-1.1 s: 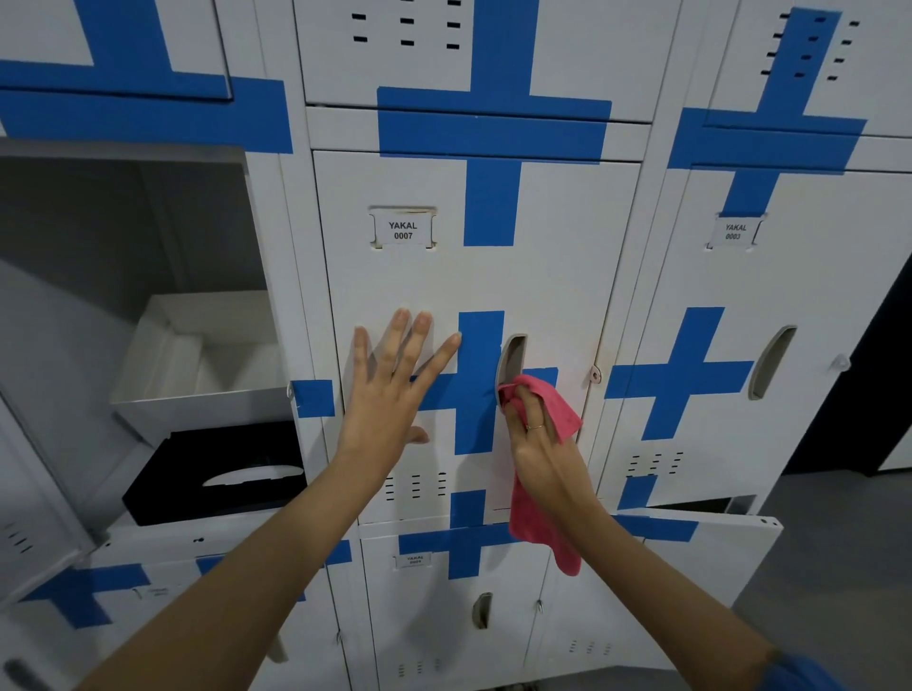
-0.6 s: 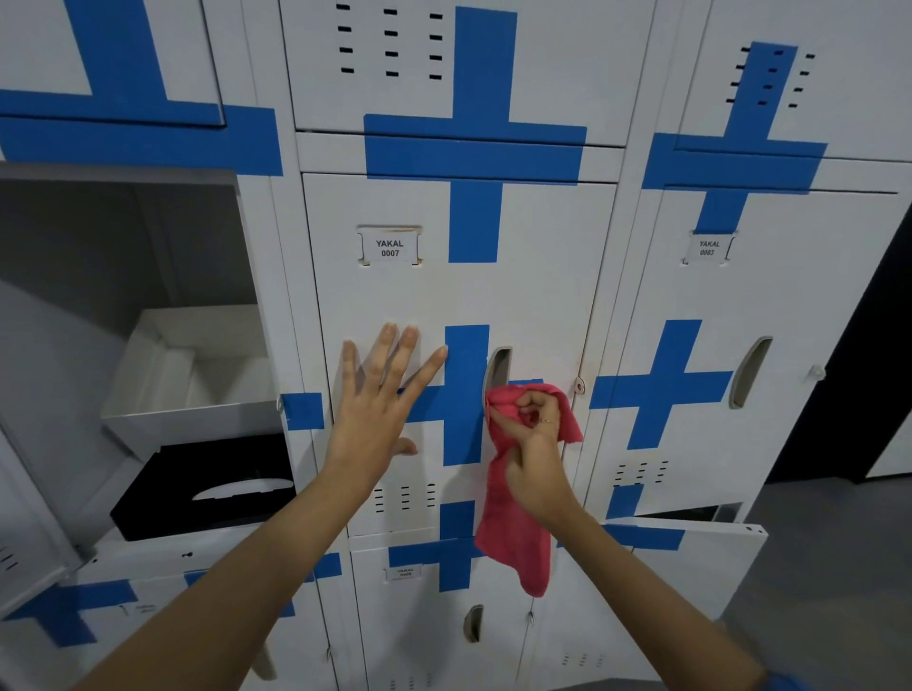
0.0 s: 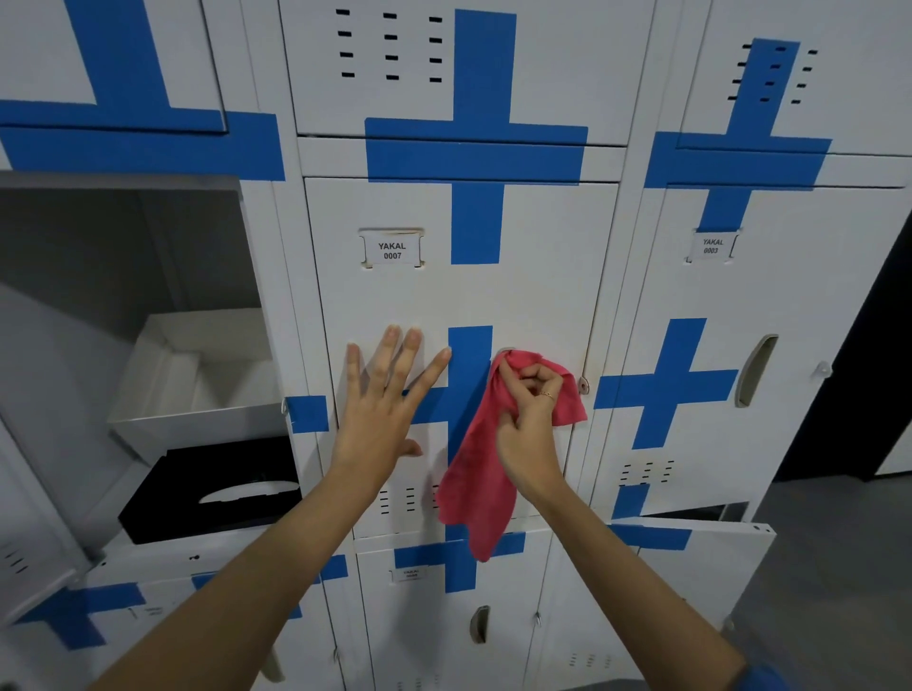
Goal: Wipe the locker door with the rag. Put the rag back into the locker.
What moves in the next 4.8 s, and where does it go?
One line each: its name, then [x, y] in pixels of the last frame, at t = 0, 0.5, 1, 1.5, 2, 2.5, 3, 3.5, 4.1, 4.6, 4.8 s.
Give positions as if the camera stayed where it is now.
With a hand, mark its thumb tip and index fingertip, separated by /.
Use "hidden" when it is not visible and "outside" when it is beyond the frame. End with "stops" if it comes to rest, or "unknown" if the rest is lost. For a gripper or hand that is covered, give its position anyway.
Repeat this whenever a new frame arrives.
pink rag: [496, 449] [551, 466] [542, 424] [551, 430] [534, 479] [490, 508] [478, 464] [501, 445] [492, 457] [378, 510] [299, 544]
left hand: [421, 454]/[438, 345] [421, 452]/[436, 345] [421, 452]/[436, 345] [421, 452]/[437, 345] [421, 452]/[435, 345] [421, 453]/[436, 346] [421, 454]/[437, 344] [421, 454]/[436, 345] [433, 447]/[443, 363] [341, 494]/[347, 445] [265, 489]/[261, 479]
right hand: [509, 416]/[497, 357] [522, 457]/[506, 417] [534, 400]/[522, 376] [558, 421]/[525, 356] [494, 472]/[504, 415] [506, 463]/[490, 405] [494, 412]/[503, 355] [506, 402]/[537, 353] [487, 422]/[503, 407] [378, 460]/[411, 456] [327, 476]/[342, 496]

